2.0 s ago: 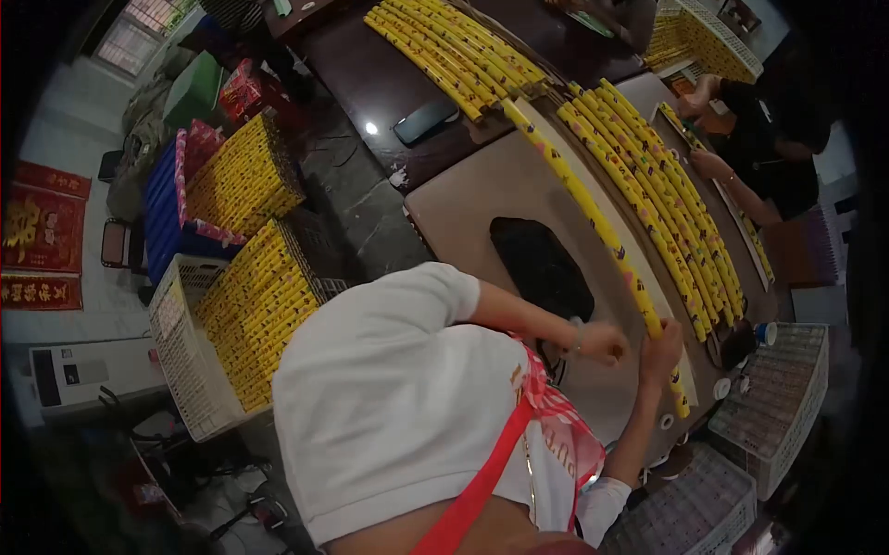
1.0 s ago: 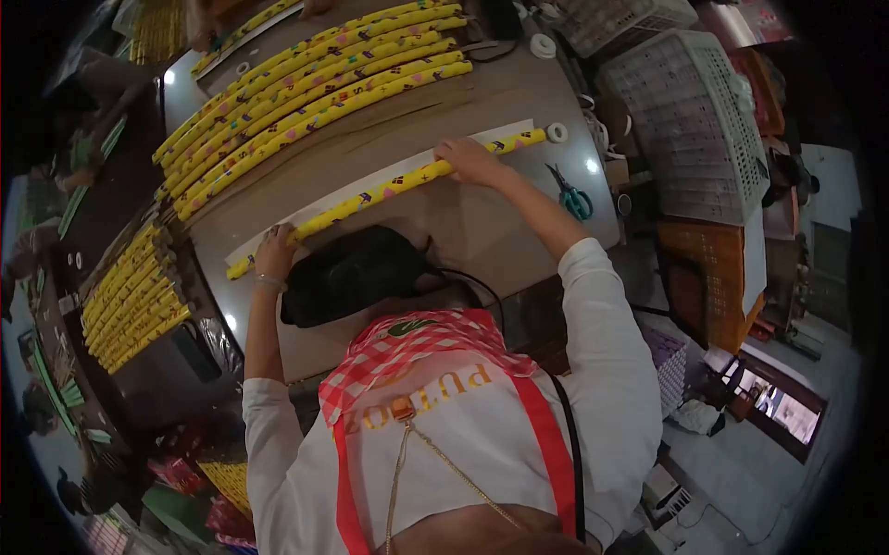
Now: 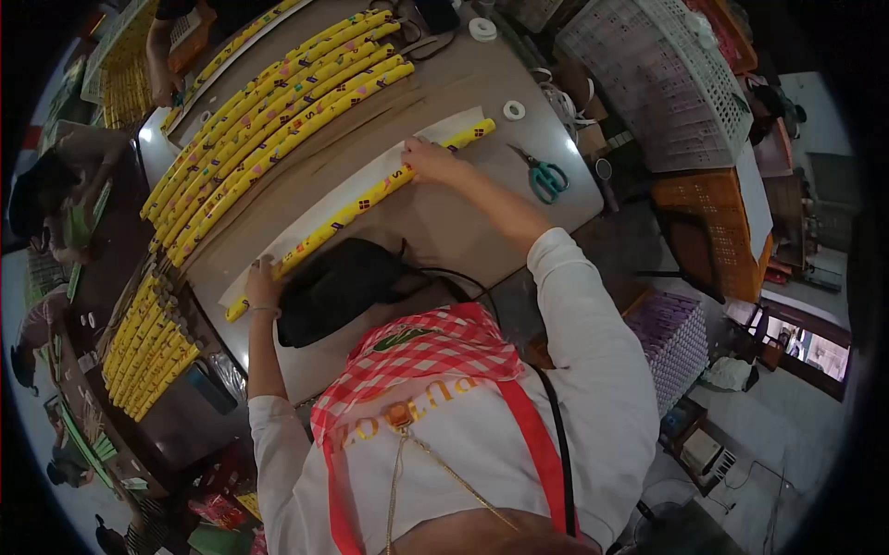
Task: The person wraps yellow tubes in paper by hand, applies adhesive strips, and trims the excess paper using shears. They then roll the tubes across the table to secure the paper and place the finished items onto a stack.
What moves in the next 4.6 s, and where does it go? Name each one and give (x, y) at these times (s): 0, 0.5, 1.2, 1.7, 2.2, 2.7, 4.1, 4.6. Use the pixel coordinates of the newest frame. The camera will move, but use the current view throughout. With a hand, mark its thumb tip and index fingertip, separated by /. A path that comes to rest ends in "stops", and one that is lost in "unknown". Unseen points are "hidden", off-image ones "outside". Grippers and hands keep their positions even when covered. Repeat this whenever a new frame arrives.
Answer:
yellow patterned paper-wrapped tube: (354, 210) (363, 203) (354, 213) (348, 216) (320, 235) stops
small white tape roll: (514, 110) (514, 110) (514, 110) (516, 109) (345, 316) (314, 409) (289, 331) (297, 288)
left hand: (279, 274)/(273, 261) (277, 273)/(275, 262) (278, 274)/(271, 267) (279, 282)/(267, 267) (342, 327)/(340, 308) (321, 418)/(301, 408) (247, 381)/(243, 380) (237, 365)/(235, 364)
right hand: (414, 177)/(407, 163) (417, 179)/(407, 167) (421, 166)/(415, 151) (507, 115)/(517, 109) (371, 309)/(360, 309) (326, 404)/(321, 400) (286, 334)/(291, 332) (291, 295)/(294, 290)

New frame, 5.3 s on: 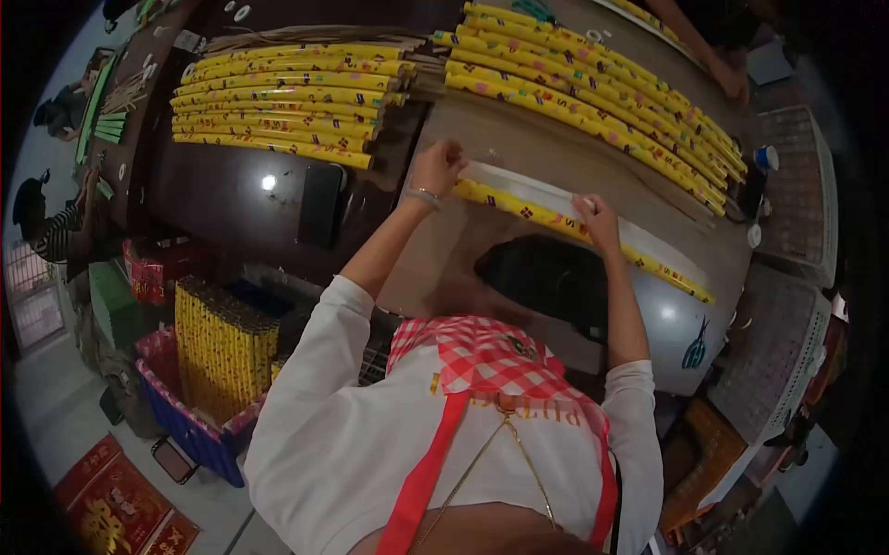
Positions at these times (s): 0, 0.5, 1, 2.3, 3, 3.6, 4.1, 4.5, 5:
small white tape roll: (586, 204) (584, 205) (581, 203) (570, 198) (565, 196) stops
left hand: (464, 163)/(456, 152) (462, 168)/(450, 159) (462, 162)/(445, 153) (459, 162)/(445, 152) (459, 162)/(444, 152) (469, 159)/(464, 156) (518, 180)/(522, 172) (475, 159)/(473, 157) (540, 176)/(539, 169)
right hand: (575, 199)/(577, 203) (570, 199)/(573, 200) (567, 195)/(573, 200) (562, 194)/(573, 198) stops

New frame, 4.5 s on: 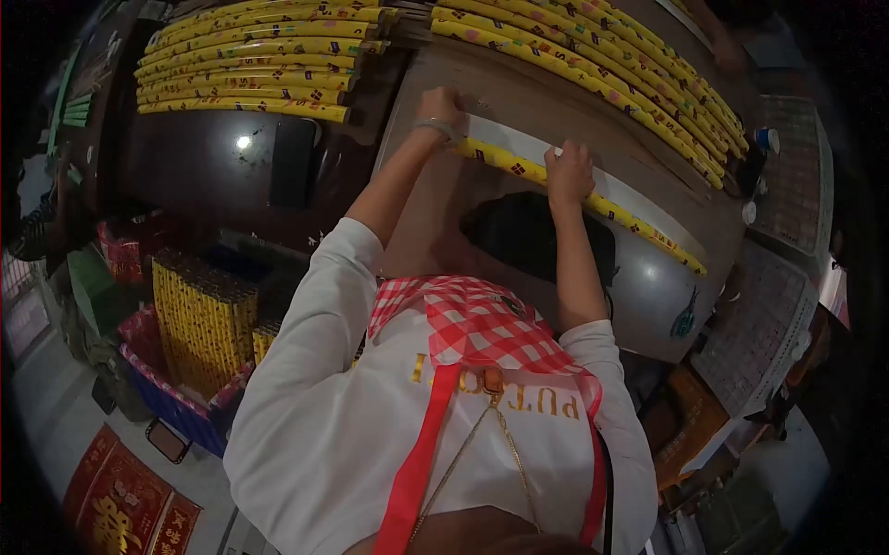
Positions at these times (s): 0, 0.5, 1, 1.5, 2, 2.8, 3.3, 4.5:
small white tape roll: (558, 153) (557, 153) (564, 156) (649, 202) (651, 207) (647, 203) (645, 202) (641, 195)
left hand: (462, 110)/(460, 108) (534, 131)/(533, 124) (542, 143)/(535, 134) (542, 149)/(534, 140) (540, 147)/(535, 129) (538, 145)/(539, 122) (549, 145)/(571, 138) (580, 156)/(586, 152)
right hand: (551, 150)/(563, 152) (553, 153)/(564, 152) (557, 152)/(572, 157) (636, 191)/(641, 202) (639, 199)/(651, 206) (639, 195)/(650, 203) (637, 195)/(648, 201) (634, 196)/(645, 194)

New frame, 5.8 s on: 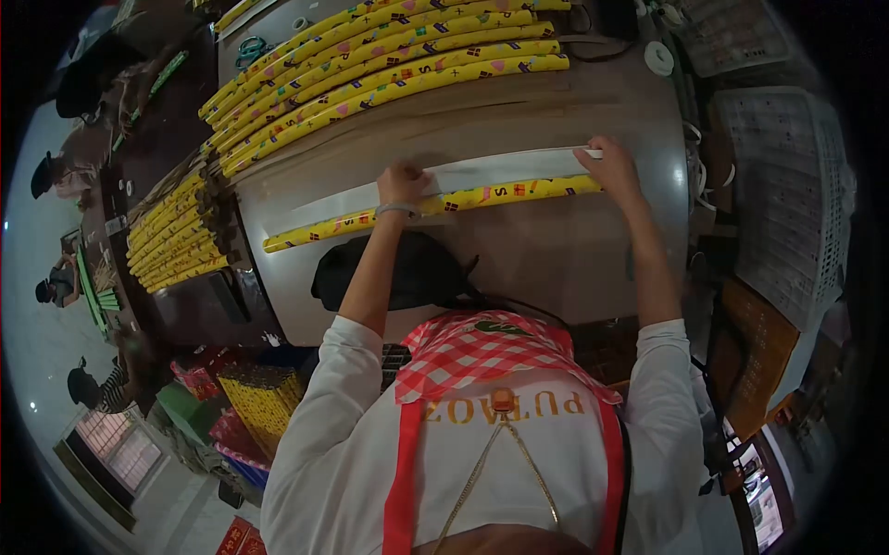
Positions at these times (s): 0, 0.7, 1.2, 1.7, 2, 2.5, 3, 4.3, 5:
left hand: (431, 174)/(416, 173) (429, 175)/(417, 175) (430, 175)/(418, 174) (425, 173)/(417, 174) (442, 171)/(423, 175) (458, 176)/(427, 175) (515, 175)/(514, 157) (545, 146)/(537, 140) (561, 148)/(549, 144)
right hand: (579, 151)/(594, 149) (575, 151)/(590, 149) (572, 148)/(588, 148) (574, 149)/(588, 149) (574, 149)/(588, 149) (573, 149)/(588, 147) (572, 149)/(587, 148) (574, 151)/(589, 147) (592, 136)/(604, 153)

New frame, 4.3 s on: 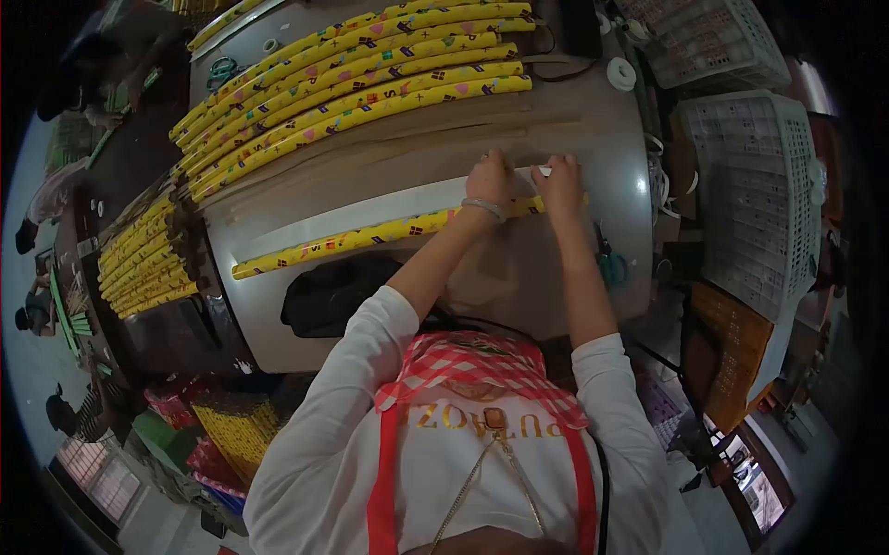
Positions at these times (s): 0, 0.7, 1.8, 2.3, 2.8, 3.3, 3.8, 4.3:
small white tape roll: (545, 171) hidden (584, 171) (582, 170) (580, 169) (589, 165) stops
left hand: (508, 167)/(500, 161) (524, 168)/(512, 164) (516, 179)/(552, 170) (516, 180)/(548, 172) (515, 182)/(546, 174) (519, 181)/(549, 172) (515, 178)/(553, 175) (509, 169)/(553, 175)
right hand: (536, 170)/(551, 165) (554, 155)/(566, 171) (576, 168)/(590, 170) (575, 167)/(590, 170) (574, 166)/(590, 169) (602, 184)/(618, 174) (608, 281)/(621, 271) (606, 260)/(624, 249)

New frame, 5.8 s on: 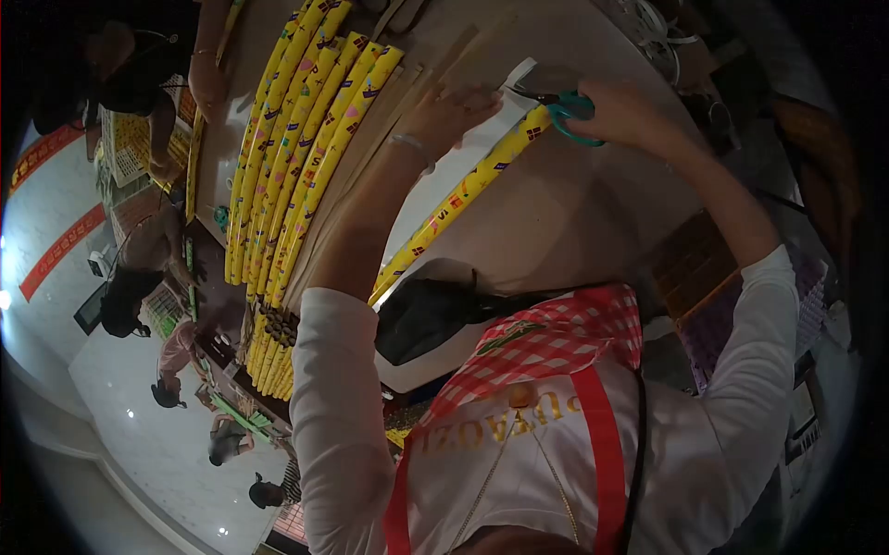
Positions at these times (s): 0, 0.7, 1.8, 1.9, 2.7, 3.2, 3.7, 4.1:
teal-handled shears: (561, 108) (562, 112) (562, 109) (563, 109) (561, 110) (573, 110) (604, 130) (644, 142)
left hand: (455, 140)/(497, 105) (456, 137)/(500, 105) (454, 137)/(501, 107) (453, 136)/(501, 107) (454, 138)/(497, 106) (456, 139)/(500, 106) (468, 126)/(503, 101) (452, 156)/(463, 129)
right hand: (572, 122)/(594, 103) (568, 125)/(589, 113) (569, 118)/(587, 114) (570, 119)/(587, 113) (565, 123)/(582, 110) (581, 125)/(596, 109) (617, 158)/(624, 129) (561, 105)/(572, 89)

